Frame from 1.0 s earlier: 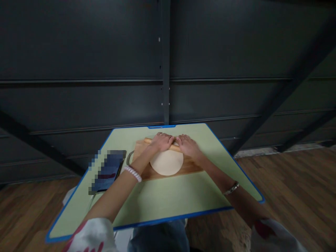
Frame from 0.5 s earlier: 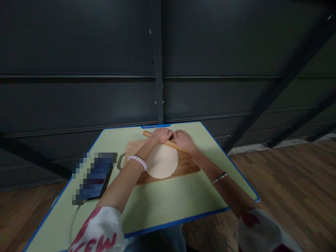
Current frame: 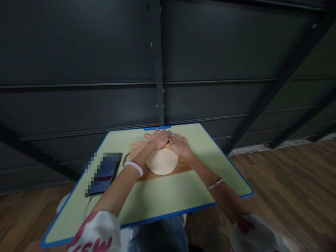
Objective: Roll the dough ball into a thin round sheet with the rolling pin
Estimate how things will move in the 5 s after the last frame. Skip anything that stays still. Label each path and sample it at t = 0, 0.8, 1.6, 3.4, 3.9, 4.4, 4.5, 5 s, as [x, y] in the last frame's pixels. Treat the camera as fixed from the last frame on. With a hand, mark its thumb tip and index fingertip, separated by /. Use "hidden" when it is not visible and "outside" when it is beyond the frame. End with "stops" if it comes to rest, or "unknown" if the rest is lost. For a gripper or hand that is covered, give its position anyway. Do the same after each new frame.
wooden rolling pin: [167, 146] [160, 156] [153, 162] [151, 167] [154, 165] [153, 202] [157, 169] [155, 158]
left hand: [168, 137]/[171, 133] [152, 153]/[157, 149] [140, 165]/[150, 158] [147, 170]/[149, 163] [155, 168]/[154, 164] unknown
right hand: [170, 141]/[170, 138] [158, 162]/[153, 151] [159, 167]/[155, 156] unknown

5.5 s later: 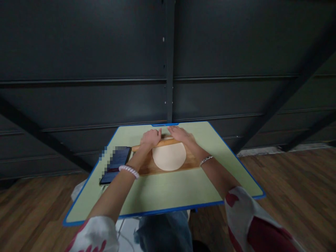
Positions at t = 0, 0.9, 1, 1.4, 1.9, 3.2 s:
wooden rolling pin: [162, 143] [162, 146] [163, 148] [163, 157] [165, 165] hidden
left hand: [161, 129]/[156, 136] [161, 136]/[155, 132] [162, 140]/[156, 133] [164, 159]/[162, 149] [165, 178]/[165, 162] [175, 171]/[175, 154]
right hand: [168, 127]/[169, 129] [173, 135]/[173, 131] [175, 139]/[174, 133] [181, 159]/[176, 150] [187, 171]/[179, 161] unknown

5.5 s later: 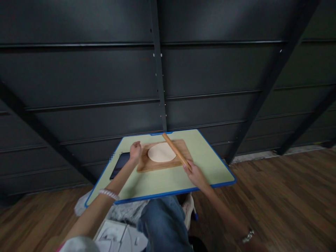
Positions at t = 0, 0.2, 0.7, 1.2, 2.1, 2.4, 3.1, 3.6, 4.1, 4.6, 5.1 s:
wooden rolling pin: [177, 152] [167, 153] [165, 157] [163, 152] [161, 144] [161, 145] [164, 152] [164, 159] [162, 159] [158, 152] [156, 149]
left hand: [140, 144]/[142, 140] [147, 145]/[150, 139] [153, 161]/[153, 156] [156, 149]/[148, 146] [149, 131]/[147, 138] [150, 135]/[148, 138] [155, 150]/[151, 144] [156, 164]/[151, 156] [159, 170]/[150, 159] [149, 151]/[144, 150] [143, 145]/[141, 144]
right hand: [184, 165]/[183, 162] [179, 164]/[177, 156] [179, 156]/[173, 153] [171, 145]/[171, 139] [167, 129]/[169, 131] [167, 131]/[169, 132] [174, 146]/[173, 141] [178, 165]/[178, 155] [173, 157]/[173, 149] [160, 142]/[161, 138] [155, 139]/[157, 138]

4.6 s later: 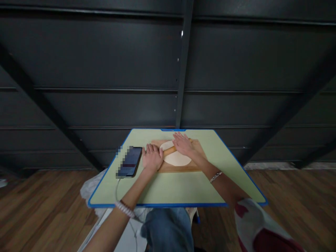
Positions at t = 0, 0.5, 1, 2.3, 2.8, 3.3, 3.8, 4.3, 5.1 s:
wooden rolling pin: [170, 150] [167, 146] [168, 149] [173, 153] [172, 147] [173, 143] [173, 144] [172, 150] [174, 151]
left hand: [161, 149]/[155, 146] [155, 141]/[152, 139] [159, 149]/[155, 145] [174, 159]/[163, 149] [170, 141]/[164, 136] [171, 132]/[166, 135] [170, 138]/[168, 136] [167, 147]/[167, 143] [172, 147]/[172, 140]
right hand: [174, 140]/[174, 135] [168, 135]/[169, 134] [169, 137]/[168, 135] [183, 150]/[183, 144] [177, 139]/[179, 138] [176, 133]/[177, 134] [178, 137]/[180, 136] [179, 154]/[185, 147] [178, 163]/[185, 153]

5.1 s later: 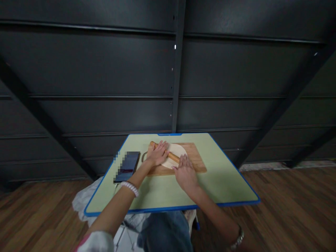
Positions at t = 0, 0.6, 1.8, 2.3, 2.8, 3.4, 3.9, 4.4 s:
wooden rolling pin: [171, 155] [179, 153] [174, 153] [167, 155] [163, 158] [177, 164] [175, 158] [173, 150]
left hand: [169, 151]/[168, 144] [181, 142]/[180, 141] [174, 147]/[177, 143] [163, 153]/[166, 149] [159, 160]/[159, 153] [163, 166]/[163, 157] [170, 160]/[162, 150] [167, 140]/[162, 145]
right hand: [175, 166]/[181, 156] [182, 159]/[186, 151] [177, 164]/[183, 155] [173, 169]/[174, 160] [173, 171]/[169, 162] [201, 170]/[187, 161] [183, 155]/[183, 148] [177, 138]/[177, 138]

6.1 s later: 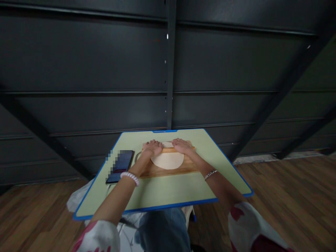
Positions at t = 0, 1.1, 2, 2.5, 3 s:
wooden rolling pin: [169, 150] [171, 168] [173, 159] [174, 152] [174, 148]
right hand: [172, 147]/[173, 143] [185, 175]/[177, 164] [176, 160]/[184, 153] [176, 144]/[180, 145] [176, 138]/[178, 139]

